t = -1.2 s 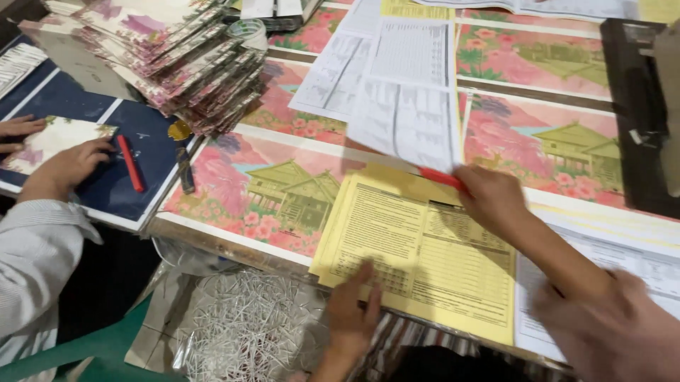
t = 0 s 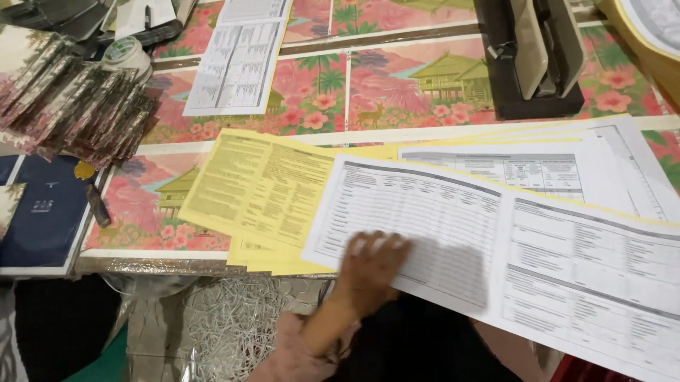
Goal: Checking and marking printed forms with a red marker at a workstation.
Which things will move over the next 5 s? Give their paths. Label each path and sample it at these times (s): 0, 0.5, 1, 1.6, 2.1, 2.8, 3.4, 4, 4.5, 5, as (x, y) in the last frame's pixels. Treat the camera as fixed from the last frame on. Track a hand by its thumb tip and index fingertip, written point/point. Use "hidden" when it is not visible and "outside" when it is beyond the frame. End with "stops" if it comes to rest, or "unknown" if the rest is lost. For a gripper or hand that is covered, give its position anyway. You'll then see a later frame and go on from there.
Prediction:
red marker: hidden hidden hidden (627, 220) (623, 223) (639, 221) (644, 232) (648, 238) (644, 231) (635, 214)
long yellow and white form booklet: (436, 236) (362, 219) (362, 218) (353, 216) (353, 215) (399, 221) (402, 221) (400, 222) (400, 226) (395, 220)
left hand: (391, 262)/(407, 241) (244, 256)/(259, 236) (277, 189)/(267, 171) (249, 232)/(204, 214) (251, 315)/(246, 293) (436, 271)/(441, 215) (434, 258)/(430, 199) (435, 273)/(435, 213) (437, 280)/(437, 220) (464, 223)/(443, 172)

